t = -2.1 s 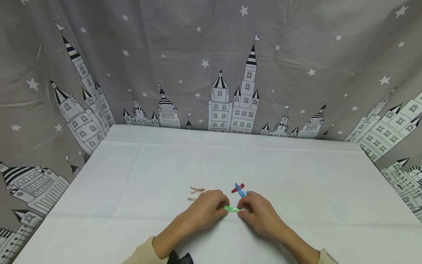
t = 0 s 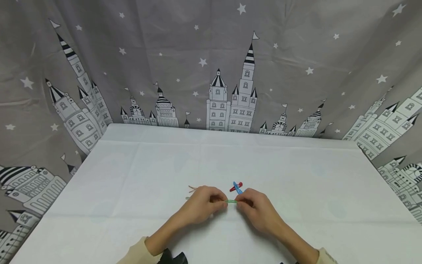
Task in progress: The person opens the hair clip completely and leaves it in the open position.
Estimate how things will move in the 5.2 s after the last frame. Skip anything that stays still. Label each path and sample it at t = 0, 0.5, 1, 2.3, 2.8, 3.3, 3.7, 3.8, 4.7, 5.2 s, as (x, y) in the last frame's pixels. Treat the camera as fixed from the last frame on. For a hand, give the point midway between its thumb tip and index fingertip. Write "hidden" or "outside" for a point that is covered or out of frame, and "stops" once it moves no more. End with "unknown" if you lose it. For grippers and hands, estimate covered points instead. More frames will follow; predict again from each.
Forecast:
green snap hair clip: (231, 201) (228, 195) (224, 195) (224, 205) (223, 204) (222, 199) (221, 198) (221, 198) (217, 189) (216, 190)
left hand: (219, 204) (217, 196) (214, 196) (214, 206) (213, 205) (210, 201) (208, 200) (207, 200) (203, 191) (202, 190)
right hand: (228, 204) (224, 198) (218, 199) (218, 206) (218, 206) (218, 200) (218, 200) (218, 200) (214, 190) (213, 190)

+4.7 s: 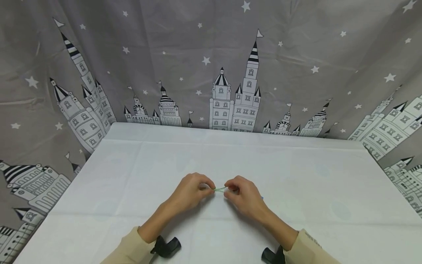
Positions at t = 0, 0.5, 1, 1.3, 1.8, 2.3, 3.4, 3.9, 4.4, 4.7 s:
left hand: (206, 190) (205, 189) (205, 190) (205, 190) (205, 191) (205, 191) (209, 188) (223, 183) (233, 179) (233, 179)
right hand: (217, 190) (216, 190) (216, 191) (216, 191) (215, 191) (216, 191) (229, 185) (235, 187) (238, 189) (238, 191)

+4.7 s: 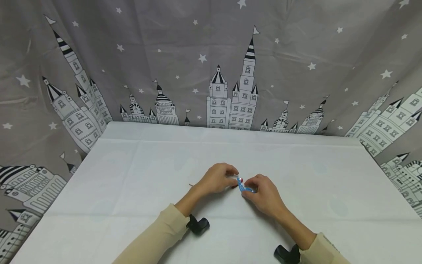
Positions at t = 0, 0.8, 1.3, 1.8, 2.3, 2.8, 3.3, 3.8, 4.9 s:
blue snap hair clip: (241, 186) (241, 186) (242, 186) (241, 186) (242, 186) (242, 185) (241, 183) (238, 180) (221, 199)
left hand: (231, 178) (229, 184) (228, 185) (229, 186) (229, 185) (228, 185) (229, 183) (226, 179) (209, 200)
right hand: (235, 189) (236, 189) (237, 188) (236, 188) (238, 187) (237, 186) (237, 185) (233, 183) (216, 202)

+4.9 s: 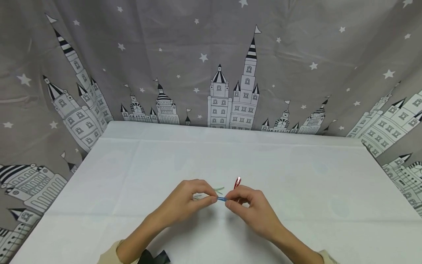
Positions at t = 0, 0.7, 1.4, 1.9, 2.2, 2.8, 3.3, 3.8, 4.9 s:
blue snap hair clip: (222, 199) (222, 211) (221, 217) (220, 213) (221, 211) (221, 211) (221, 209) (222, 208) (218, 200)
left hand: (210, 200) (210, 213) (208, 219) (208, 216) (209, 214) (208, 211) (208, 209) (208, 208) (206, 201)
right hand: (217, 202) (217, 212) (216, 219) (215, 215) (216, 212) (217, 212) (217, 210) (218, 210) (216, 201)

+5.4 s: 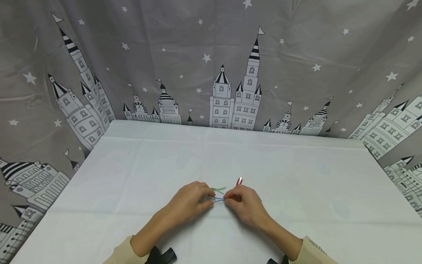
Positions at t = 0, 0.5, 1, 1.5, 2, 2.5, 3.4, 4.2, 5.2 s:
left hand: (206, 200) (206, 200) (205, 201) (205, 200) (205, 200) (205, 200) (207, 197) (221, 184) (230, 183)
right hand: (217, 200) (217, 201) (217, 201) (216, 201) (217, 200) (217, 200) (218, 200) (232, 189) (234, 179)

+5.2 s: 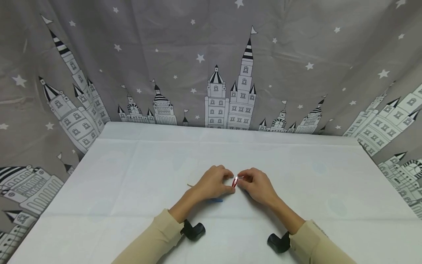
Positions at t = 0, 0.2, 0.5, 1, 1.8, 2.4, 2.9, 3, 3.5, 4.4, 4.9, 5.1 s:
red snap hair clip: (235, 183) (235, 182) (235, 182) (235, 182) (234, 183) (234, 181) (231, 182) (230, 183) (227, 189) (226, 203) (225, 207) (225, 209)
left hand: (226, 183) (225, 183) (224, 182) (223, 183) (222, 182) (222, 181) (220, 182) (219, 183) (215, 190) (215, 205) (216, 209) (216, 210)
right hand: (230, 179) (229, 179) (230, 180) (231, 183) (230, 184) (229, 182) (226, 184) (225, 184) (221, 191) (220, 205) (220, 209) (219, 210)

